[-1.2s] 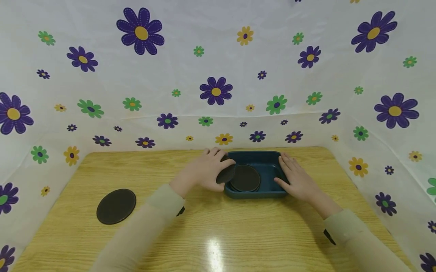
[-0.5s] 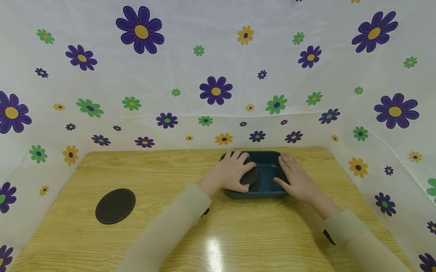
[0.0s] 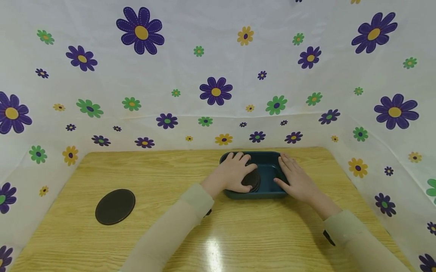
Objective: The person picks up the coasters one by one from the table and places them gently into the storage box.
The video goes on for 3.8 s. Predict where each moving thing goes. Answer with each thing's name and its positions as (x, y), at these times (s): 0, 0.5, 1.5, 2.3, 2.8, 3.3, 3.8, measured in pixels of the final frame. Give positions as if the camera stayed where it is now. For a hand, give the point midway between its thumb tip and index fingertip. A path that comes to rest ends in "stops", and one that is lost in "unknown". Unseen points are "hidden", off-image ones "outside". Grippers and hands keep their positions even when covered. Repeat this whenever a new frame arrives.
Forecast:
left hand: (254, 175) (247, 174) (202, 177) (162, 182) (146, 187) (139, 198) (136, 201)

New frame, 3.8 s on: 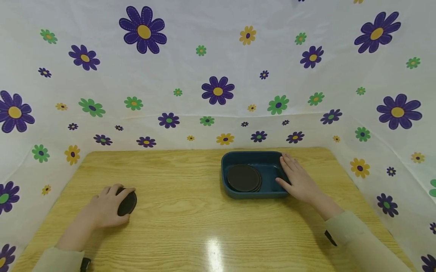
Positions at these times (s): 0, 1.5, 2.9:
round black coaster: (119, 203) (152, 185) (220, 167)
left hand: (137, 200) (167, 182) (230, 168)

